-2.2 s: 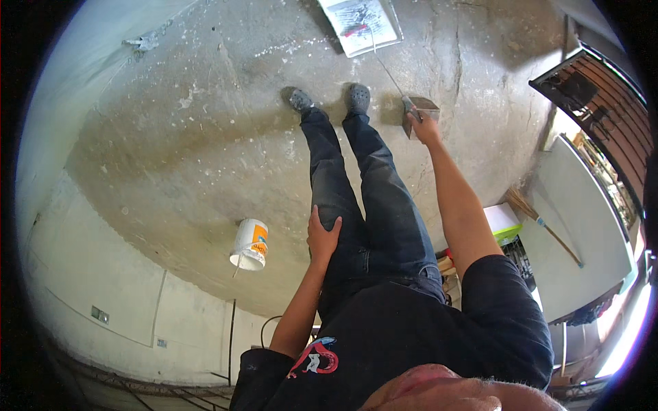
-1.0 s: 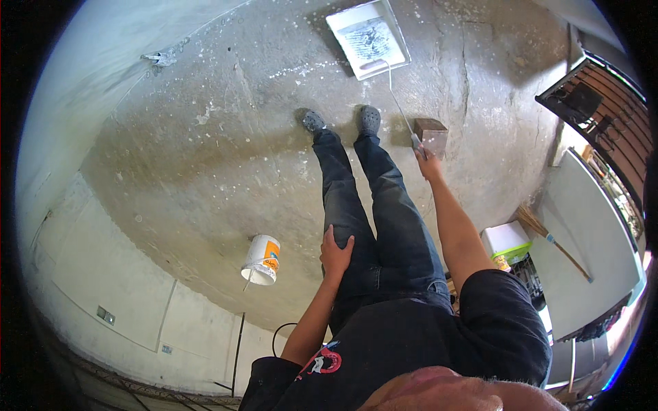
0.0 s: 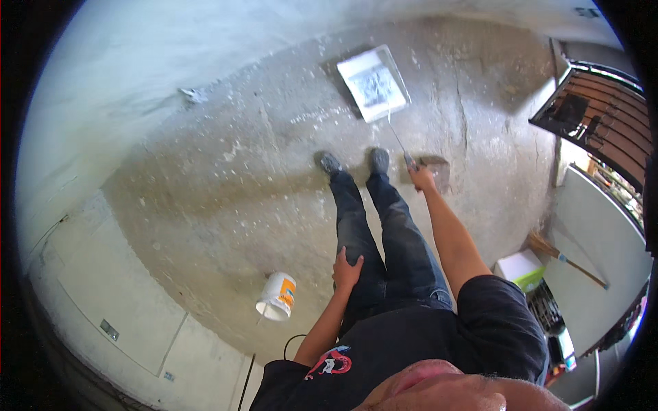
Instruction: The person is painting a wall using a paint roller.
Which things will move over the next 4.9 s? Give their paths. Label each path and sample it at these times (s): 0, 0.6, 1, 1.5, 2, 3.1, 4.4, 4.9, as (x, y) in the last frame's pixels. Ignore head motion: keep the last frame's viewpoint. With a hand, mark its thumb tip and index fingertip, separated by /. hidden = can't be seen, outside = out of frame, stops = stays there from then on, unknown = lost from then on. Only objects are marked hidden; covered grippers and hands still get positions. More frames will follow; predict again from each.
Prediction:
long-handled paint roller: (397, 136) (391, 140) (248, 14) (373, 56) (478, 165) (535, 244) (592, 219) (605, 180)
left hand: (360, 259)/(342, 249) (355, 209)/(348, 206) (328, 205)/(323, 199) (300, 228)/(298, 220) (346, 247)/(342, 229) (478, 273)/(470, 263) (606, 205)/(606, 197) unknown
right hand: (405, 168)/(412, 174) (438, 215)/(444, 206) (363, 157)/(376, 130) (419, 176)/(425, 167) (469, 233)/(474, 225) (515, 284)/(517, 281) (581, 247)/(578, 248) (601, 202)/(599, 203)

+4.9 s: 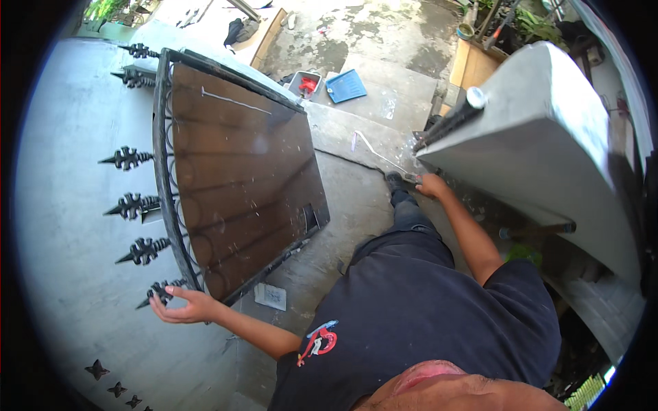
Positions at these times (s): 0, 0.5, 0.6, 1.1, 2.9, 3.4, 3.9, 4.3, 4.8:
long-handled paint roller: (389, 162) (383, 144) (380, 144) (373, 142) (370, 195) (293, 328) (296, 347) (253, 376) (281, 347)
left hand: (167, 283)/(155, 293) (148, 291)/(148, 318) (148, 294)/(148, 318) (148, 316)/(147, 319) (326, 368)/(323, 365) (368, 390)/(367, 388) (335, 389)/(337, 386) (310, 391)/(311, 388) (301, 395)/(301, 393)
right hand: (418, 186)/(425, 181) (414, 166)/(422, 160) (414, 168)/(423, 163) (411, 166)/(416, 160) (397, 190)/(400, 184) (313, 306)/(315, 302) (310, 334)/(311, 326) (274, 363)/(272, 357) (301, 350)/(302, 343)

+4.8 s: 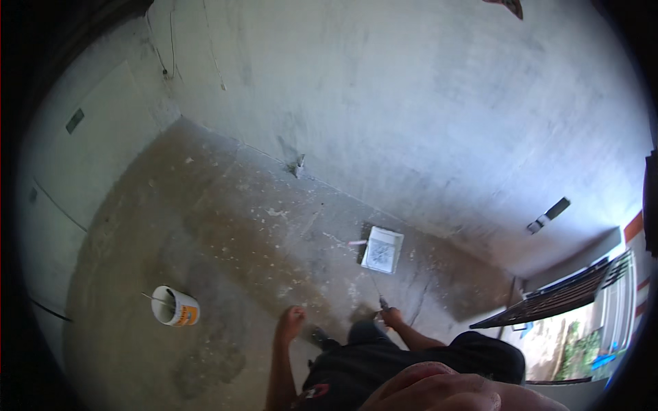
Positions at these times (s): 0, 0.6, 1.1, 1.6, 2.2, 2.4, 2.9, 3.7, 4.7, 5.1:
long-handled paint roller: (372, 277) (385, 179) (396, 147) (410, 122) (426, 87) (427, 79) (406, 107) (396, 145) (404, 152) (433, 107)
left hand: (307, 313)/(303, 310) (320, 253)/(317, 249) (322, 209)/(319, 209) (323, 194)/(323, 194) (310, 170)/(311, 170) (312, 172)/(313, 172) (315, 172)/(316, 173) (310, 174)/(312, 174) (317, 174)/(319, 175) (320, 174)/(321, 173)
right hand: (380, 313)/(387, 314) (375, 228)/(379, 235) (381, 188)/(379, 200) (391, 162)/(384, 170) (403, 130)/(394, 142) (407, 122)/(397, 134) (382, 144)/(370, 156) (375, 176)/(363, 186) (385, 185)/(375, 196) (408, 146)/(396, 158)

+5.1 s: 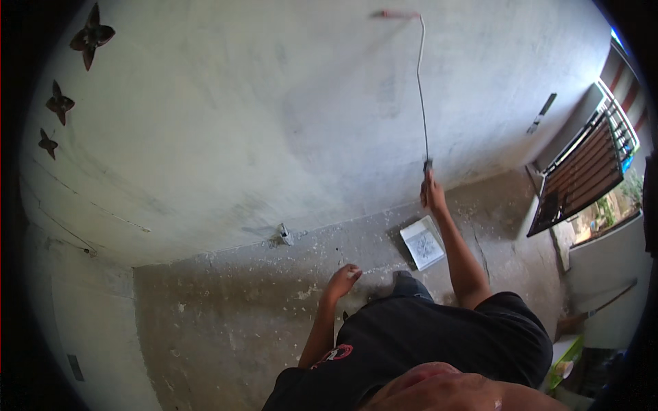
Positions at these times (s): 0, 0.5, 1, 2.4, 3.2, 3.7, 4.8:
long-handled paint roller: (423, 105) (408, 173) (358, 100) (372, 66) (370, 96) (386, 189) (405, 196)
left hand: (360, 274)/(355, 269) (356, 284)/(352, 280) (357, 276)/(353, 270) (348, 272)/(344, 268) (347, 280)/(343, 275) (353, 290)/(351, 286) (352, 283)/(348, 280)
right hand: (430, 174)/(424, 194) (425, 227)/(427, 236) (372, 174)/(372, 194) (385, 150)/(382, 173) (382, 173)/(383, 192) (399, 239)/(399, 256) (429, 245)/(432, 257)

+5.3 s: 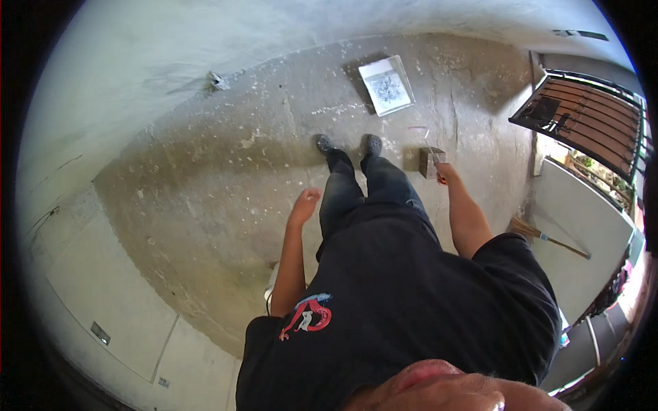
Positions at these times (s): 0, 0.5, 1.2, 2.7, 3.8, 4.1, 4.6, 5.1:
long-handled paint roller: (430, 147) (398, 100) (380, 86) (377, 97) (370, 89) (374, 95) (390, 172) (375, 204)
white paint tray: (387, 85) (387, 85) (397, 68) (361, 78) stops
left hand: (318, 195)/(314, 194) (378, 204)/(370, 201) (382, 211)/(378, 210) (385, 213)/(381, 213) (384, 218)/(381, 218) (371, 230)/(370, 230) (333, 240)/(332, 237) (338, 264)/(340, 254)
right hand: (434, 161)/(436, 171) (374, 125)/(380, 130) (361, 103)/(360, 108) (394, 121)/(400, 125) (389, 107)/(393, 113) (394, 115)/(399, 120) (404, 194)/(407, 190) (389, 210)/(388, 217)

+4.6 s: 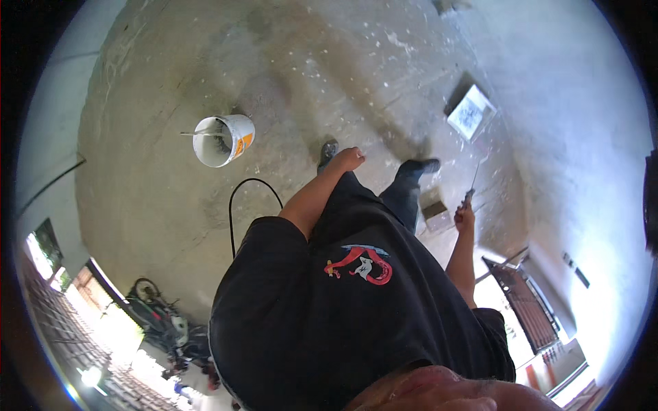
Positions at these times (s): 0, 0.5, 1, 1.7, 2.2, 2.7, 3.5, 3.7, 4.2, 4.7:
long-handled paint roller: (475, 177) (485, 183) (495, 187) (541, 168) hidden (617, 118) (608, 124) (593, 116) (628, 108) (609, 83)
left hand: (365, 159)/(357, 155) (350, 183)/(346, 177) (353, 188)/(352, 184) (363, 145)/(357, 141) (379, 125)/(369, 124) (379, 94)/(369, 96) (416, 61)/(403, 60) (410, 58)/(398, 59) (412, 40)/(404, 43) (377, 53)/(371, 55)
right hand: (465, 198)/(462, 198) (484, 197)/(476, 200) (485, 202)/(482, 199) (494, 198)/(488, 203) (604, 161)/(598, 164) (579, 121)/(574, 125) (570, 126)/(567, 131) (556, 129)/(553, 134) (589, 100)/(583, 104) (571, 87)/(568, 92)

